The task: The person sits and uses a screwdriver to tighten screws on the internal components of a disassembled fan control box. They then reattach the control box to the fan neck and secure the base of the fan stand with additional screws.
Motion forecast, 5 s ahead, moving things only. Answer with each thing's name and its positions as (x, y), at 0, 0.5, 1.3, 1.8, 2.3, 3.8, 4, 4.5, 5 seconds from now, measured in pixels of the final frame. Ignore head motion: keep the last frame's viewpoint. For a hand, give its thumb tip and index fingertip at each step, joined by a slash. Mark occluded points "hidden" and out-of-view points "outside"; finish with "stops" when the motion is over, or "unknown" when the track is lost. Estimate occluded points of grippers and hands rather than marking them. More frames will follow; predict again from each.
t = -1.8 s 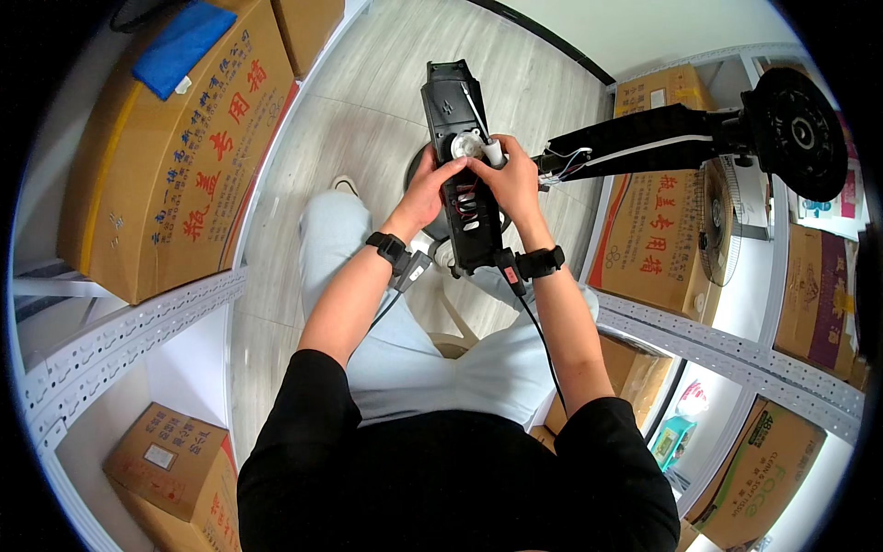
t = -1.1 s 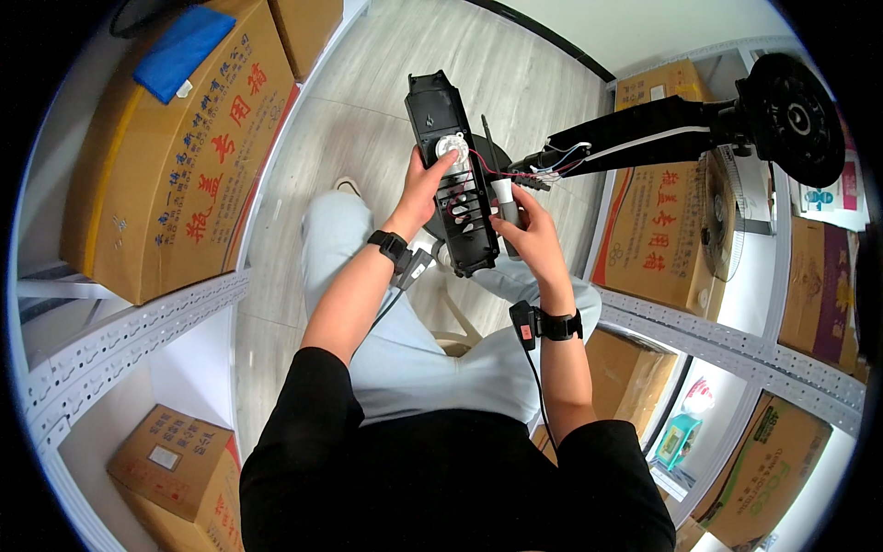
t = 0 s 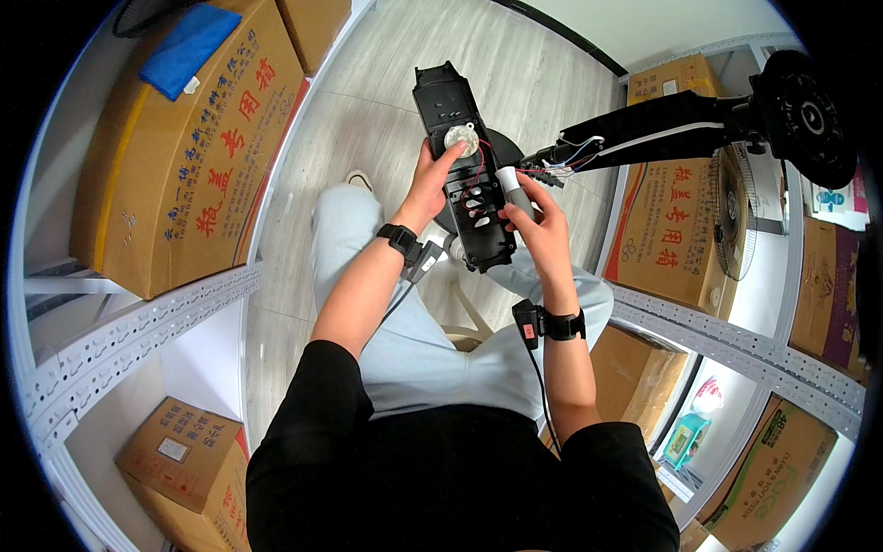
gray and white screwdriver: (512, 186) (497, 163) (491, 157) (497, 151) (499, 157) (514, 202) (514, 203) (524, 210) (518, 211)
left hand: (463, 144)/(455, 132) (464, 143)/(455, 133) (467, 147)/(458, 134) (469, 147)/(458, 135) (473, 149)/(431, 116) (467, 152)/(470, 141) stops
right hand: (507, 206)/(513, 174) (497, 183)/(503, 158) (493, 174)/(497, 154) (499, 168)/(503, 147) (501, 173)/(503, 154) (522, 221)/(519, 197) (524, 222)/(520, 198) (534, 228)/(531, 203) (525, 232)/(523, 205)

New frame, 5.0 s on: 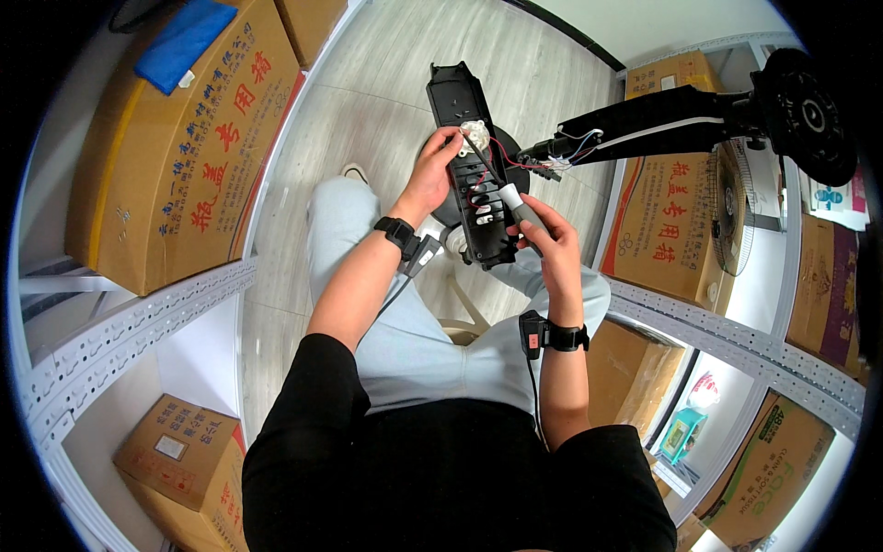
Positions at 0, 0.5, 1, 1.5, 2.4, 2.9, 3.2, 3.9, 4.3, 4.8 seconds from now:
black fan control box with white motor: (473, 164) (471, 166) (473, 167) (473, 166) (477, 167) (466, 156) (461, 150) (463, 150) (458, 150) (466, 157)
gray and white screwdriver: (516, 204) (510, 206) (510, 205) (507, 207) (519, 201) (544, 200) (531, 194) (516, 185) (500, 165) (506, 160)
left hand: (457, 134)/(466, 134) (455, 133)/(466, 131) (454, 131)/(466, 128) (453, 132)/(462, 128) (454, 131)/(470, 125) (473, 150)/(458, 112) (477, 146)/(462, 119) (479, 148)/(466, 122) (472, 143)/(459, 119) (480, 155)/(471, 127)
right hand: (523, 225)/(521, 198) (513, 229)/(518, 200) (514, 227)/(517, 198) (508, 230)/(515, 200) (525, 218)/(530, 200) (556, 221)/(566, 203) (542, 215)/(554, 200) (525, 199)/(538, 184) (511, 182)/(532, 156) (506, 155)/(537, 131)

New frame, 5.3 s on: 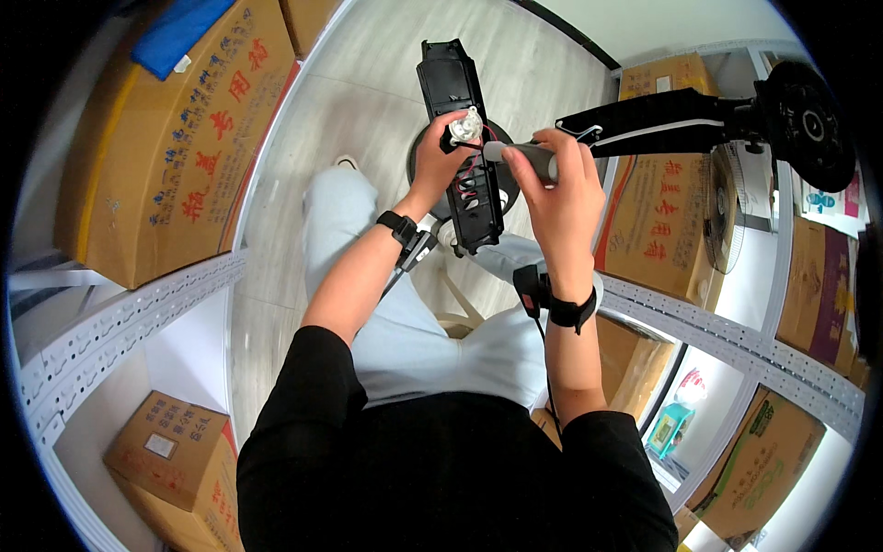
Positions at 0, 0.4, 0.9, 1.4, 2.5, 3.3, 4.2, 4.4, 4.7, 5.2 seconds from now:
gray and white screwdriver: (509, 155) (512, 154) (505, 150) (505, 153) (506, 150) (534, 128) (521, 127) stops
right hand: (507, 168)/(538, 135) (522, 152)/(549, 118) (510, 157)/(527, 121) (500, 157)/(529, 125) (512, 155)/(539, 131) (539, 141)/(565, 124) (524, 141)/(552, 126) stops

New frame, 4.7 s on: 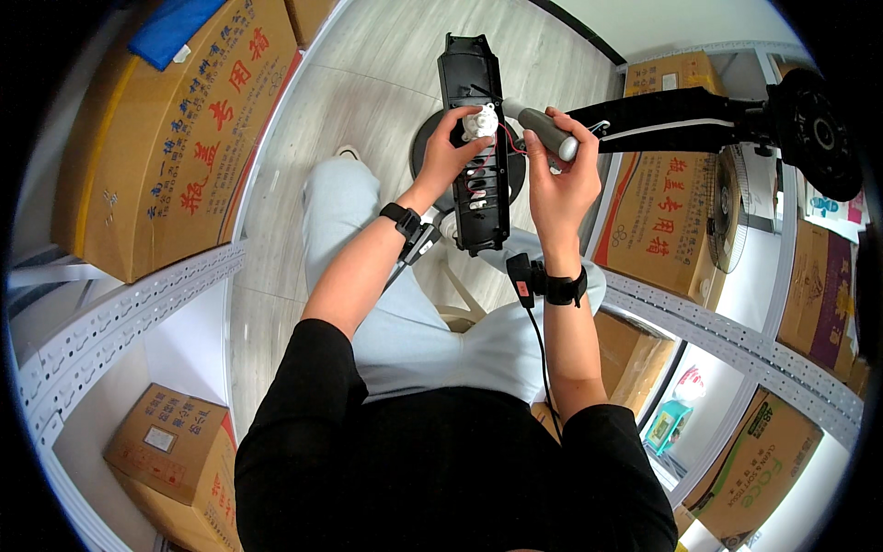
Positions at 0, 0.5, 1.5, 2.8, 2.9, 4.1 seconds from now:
gray and white screwdriver: (526, 117) (527, 117) (549, 157) stops
left hand: (489, 141)/(479, 112) (491, 143)/(481, 112) (476, 124)/(477, 117) (469, 119)/(481, 118) (470, 119)/(481, 118) (462, 116)/(474, 115)
right hand: (526, 134)/(555, 119) (528, 132)/(555, 119) (557, 171)/(587, 159) (554, 177)/(585, 163) (554, 177)/(585, 163) (558, 183)/(587, 171)

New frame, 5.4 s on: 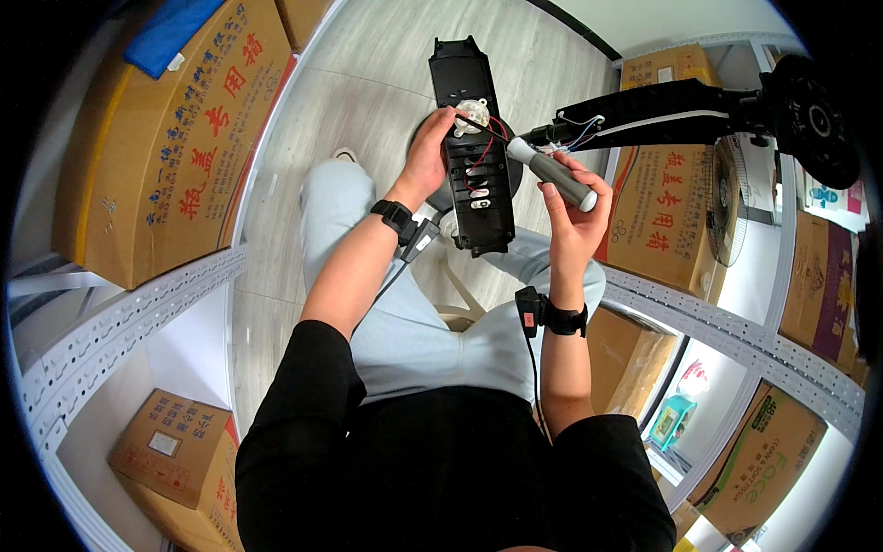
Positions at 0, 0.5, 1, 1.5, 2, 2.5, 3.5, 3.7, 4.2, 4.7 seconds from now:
gray and white screwdriver: (535, 161) (560, 141) (550, 135) (542, 127) (548, 130) (552, 132) (557, 135) (563, 138) (561, 135) (558, 130)
left hand: (449, 110)/(468, 116) (471, 123)/(450, 87) (476, 125)/(464, 104) (479, 132)/(457, 105) (481, 134)/(465, 105) stops
right hand: (544, 186)/(576, 171) (567, 159)/(597, 144) (553, 149)/(582, 132) (547, 129)/(581, 109) (556, 132)/(585, 114) (563, 141)/(596, 125) (576, 144)/(594, 138) (578, 145)/(600, 131) (581, 143)/(599, 137) (584, 139)/(602, 132)

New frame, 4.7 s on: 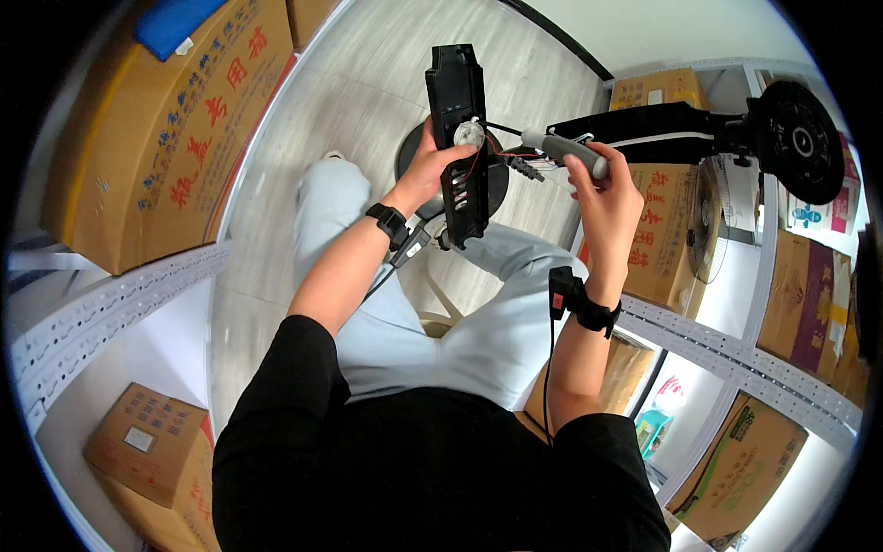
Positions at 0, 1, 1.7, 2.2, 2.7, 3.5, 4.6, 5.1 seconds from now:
black fan control box with white motor: (459, 148) (485, 177) (482, 183) (468, 173) (466, 169) (464, 169) stops
gray and white screwdriver: (548, 145) (609, 176) (600, 169) (605, 220) (508, 192) (524, 206) (515, 219) (532, 221)
left hand: (475, 149)/(457, 113) (493, 164)/(487, 133) (493, 171)/(479, 137) (469, 147)/(471, 136) (472, 150)/(471, 136) (465, 151)/(469, 137) stops
right hand: (572, 155)/(590, 150) (616, 176)/(633, 161) (609, 168)/(629, 162) (594, 223)/(608, 210) (499, 203)/(510, 185) (515, 212)/(519, 212) (510, 220)/(517, 211) (519, 222)/(524, 216)

